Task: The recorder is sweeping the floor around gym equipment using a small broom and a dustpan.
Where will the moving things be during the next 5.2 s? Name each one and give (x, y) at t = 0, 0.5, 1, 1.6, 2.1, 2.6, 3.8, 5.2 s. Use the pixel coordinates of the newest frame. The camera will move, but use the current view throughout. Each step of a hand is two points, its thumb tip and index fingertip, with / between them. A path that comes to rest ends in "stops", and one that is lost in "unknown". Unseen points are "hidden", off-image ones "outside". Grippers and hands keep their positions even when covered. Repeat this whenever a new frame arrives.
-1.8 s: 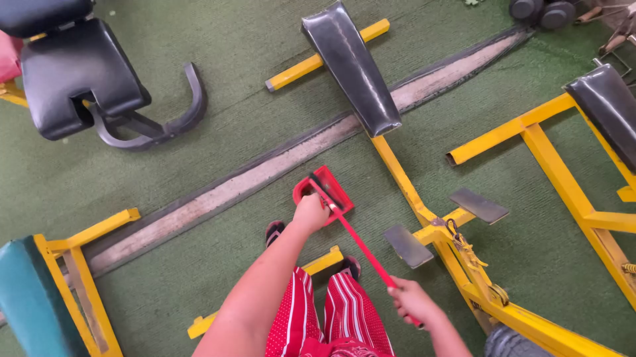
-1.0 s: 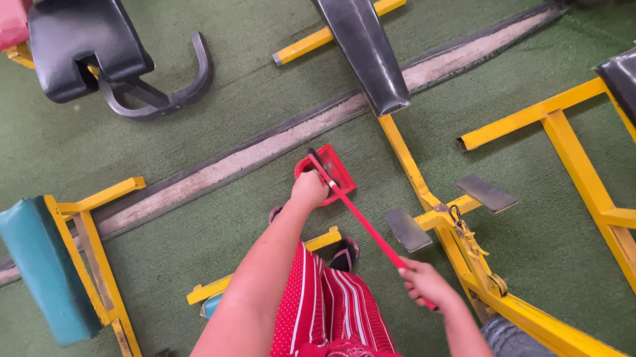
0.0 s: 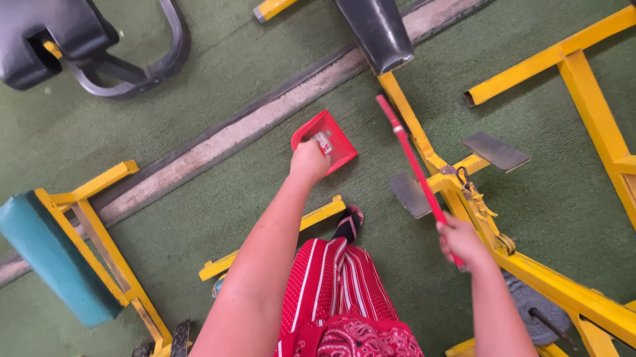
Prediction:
red long-handled dustpan: (326, 142) (318, 144) (300, 178) (302, 183) (296, 189) (276, 211) (245, 277) outside
small red broom with black bristles: (412, 162) (350, 201) (375, 199) (391, 216) (335, 225) (327, 217) (291, 251) (344, 328)
left hand: (324, 155)/(318, 151) (318, 155)/(311, 150) (290, 194)/(288, 187) (293, 198)/(290, 187) (285, 203)/(282, 190) (257, 235)/(249, 221) (272, 316)/(259, 311) outside
right hand: (436, 225)/(434, 213) (383, 255)/(383, 236) (377, 248)/(376, 243) (395, 270)/(394, 259) (361, 279)/(359, 265) (355, 249)/(359, 256) (356, 249)/(348, 240) (392, 321)/(387, 300)

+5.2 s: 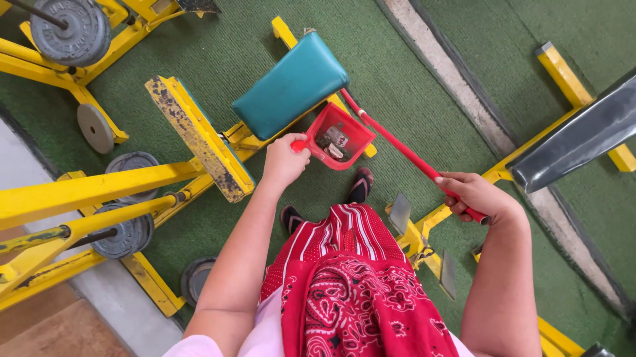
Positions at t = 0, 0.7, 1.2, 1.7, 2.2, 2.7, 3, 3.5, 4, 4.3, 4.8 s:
red long-handled dustpan: (338, 137) (293, 171) (285, 169) (283, 171) (286, 171) (294, 171) (295, 171) (297, 170) (281, 192) (273, 200) (262, 214)
small red broom with black bristles: (399, 146) (345, 178) (315, 195) (306, 194) (320, 182) (334, 178) (328, 198) (325, 190) (324, 187) (313, 220) (309, 221)
left hand: (305, 151)/(306, 138) (277, 184)/(274, 176) (277, 178)/(273, 170) (280, 179)/(275, 171) (282, 182)/(278, 174) (287, 185)/(281, 176) (286, 187)/(280, 177) (284, 189)/(279, 181) (267, 213)/(263, 205) (264, 215)/(259, 205) (252, 229)/(251, 220)
right hand: (440, 180)/(432, 178) (360, 216)/(359, 218) (334, 230)/(332, 225) (324, 228)/(323, 223) (322, 227)/(326, 226) (340, 213)/(344, 213) (349, 228)/(349, 223) (340, 231)/(344, 223) (335, 232)/(336, 228) (334, 261)/(334, 248) (303, 269)/(311, 260)

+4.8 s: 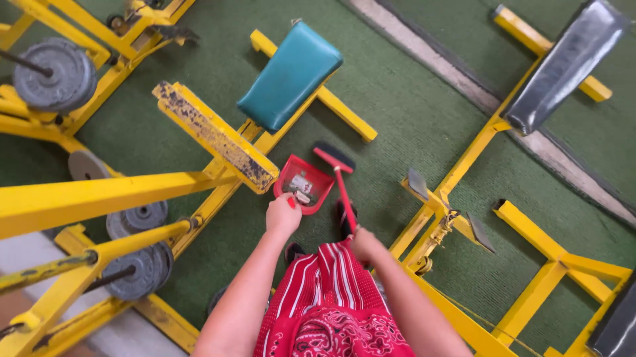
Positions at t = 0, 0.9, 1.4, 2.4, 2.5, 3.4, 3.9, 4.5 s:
red long-handled dustpan: (303, 184) (300, 198) (298, 199) (284, 213) (279, 213) (255, 216) (245, 224) (284, 217)
small red broom with black bristles: (344, 193) (326, 222) (371, 203) (318, 230) (318, 234) (312, 221) (297, 195) (340, 233)
left hand: (297, 201)/(292, 195) (296, 208)/(294, 200) (297, 215)/(293, 203) (266, 234)/(265, 224) (266, 236)/(263, 225) (237, 233)/(232, 224) (224, 244)/(219, 236) (267, 246)/(266, 230)
right hand: (352, 242)/(356, 233) (333, 266)/(335, 262) (372, 242)/(372, 238) (333, 276)/(336, 265) (337, 276)/(336, 262) (345, 254)/(341, 236) (313, 243)/(313, 229) (371, 258)/(376, 263)

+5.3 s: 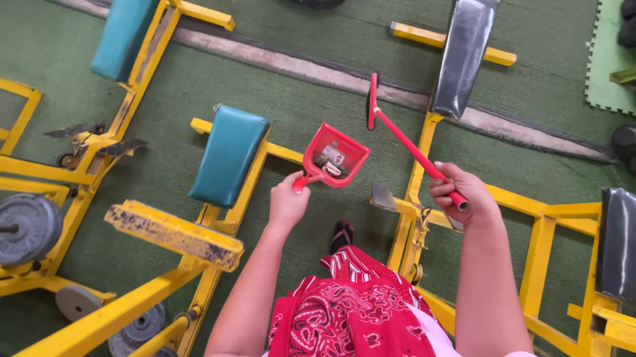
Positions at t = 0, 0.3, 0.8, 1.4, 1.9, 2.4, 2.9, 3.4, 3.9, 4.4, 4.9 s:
red long-handled dustpan: (334, 157) (347, 111) (336, 47) outside outside outside outside outside outside outside outside
small red broom with black bristles: (403, 139) (423, 101) (407, 65) (410, 20) outside outside outside outside outside outside outside
left hand: (304, 188)/(299, 172) (315, 139)/(310, 126) (307, 60)/(307, 51) (322, 7)/outside outside outside outside outside outside outside outside
right hand: (440, 163)/(439, 170) (448, 131)/(446, 134) (430, 87)/(432, 94) (425, 42)/(424, 46) outside outside (440, 3)/(438, 4) outside outside/(406, 1) outside outside

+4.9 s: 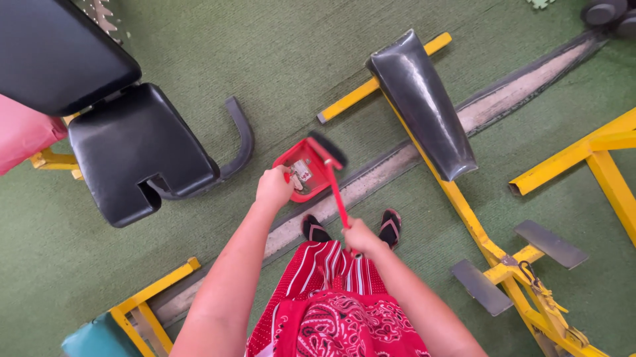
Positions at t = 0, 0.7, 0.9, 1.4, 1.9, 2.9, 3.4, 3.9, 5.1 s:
red long-handled dustpan: (305, 171) (295, 173) (293, 176) (275, 146) (268, 47) (270, 10) (253, 16) (248, 23) (237, 32)
small red broom with black bristles: (336, 189) (340, 188) (328, 196) (340, 134) (352, 18) (324, 19) (357, 0) (319, 9) (316, 42)
left hand: (292, 180)/(287, 171) (281, 184)/(277, 177) (274, 187)/(271, 176) (241, 153)/(240, 142) (254, 76)/(252, 67) (261, 20)/(254, 17) (241, 29)/(237, 26) (238, 32)/(234, 28) (227, 45)/(222, 40)
right hand: (347, 227)/(344, 219) (345, 225)/(343, 220) (348, 225)/(343, 219) (370, 147)/(374, 156) (381, 31)/(385, 35) (365, 31)/(354, 33) (362, 39)/(362, 37) (374, 31)/(367, 29) (324, 79)/(322, 77)

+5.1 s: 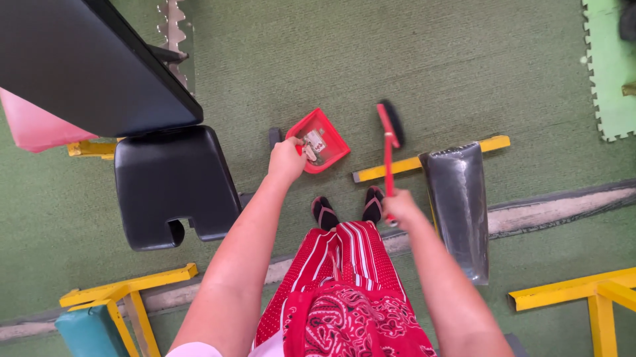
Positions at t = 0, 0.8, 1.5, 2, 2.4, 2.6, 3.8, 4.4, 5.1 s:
red long-handled dustpan: (317, 141) (317, 142) (297, 129) (292, 72) (293, 46) (290, 42) (286, 47) (243, 20) (233, 31)
small red broom with black bristles: (389, 161) (363, 160) (354, 124) (364, 5) outside (335, 38) outside outside outside
left hand: (304, 152)/(300, 142) (306, 154)/(302, 144) (280, 147)/(271, 137) (281, 101)/(269, 97) (291, 67)/(280, 69) (288, 59)/(277, 63) (279, 74)/(269, 72) (238, 40)/(232, 44) (235, 42)/(227, 45)
right hand: (383, 202)/(381, 195) (367, 205)/(363, 198) (386, 162)/(385, 163) (406, 26)/(405, 29) outside (375, 69)/(375, 74) outside outside (324, 2)/outside

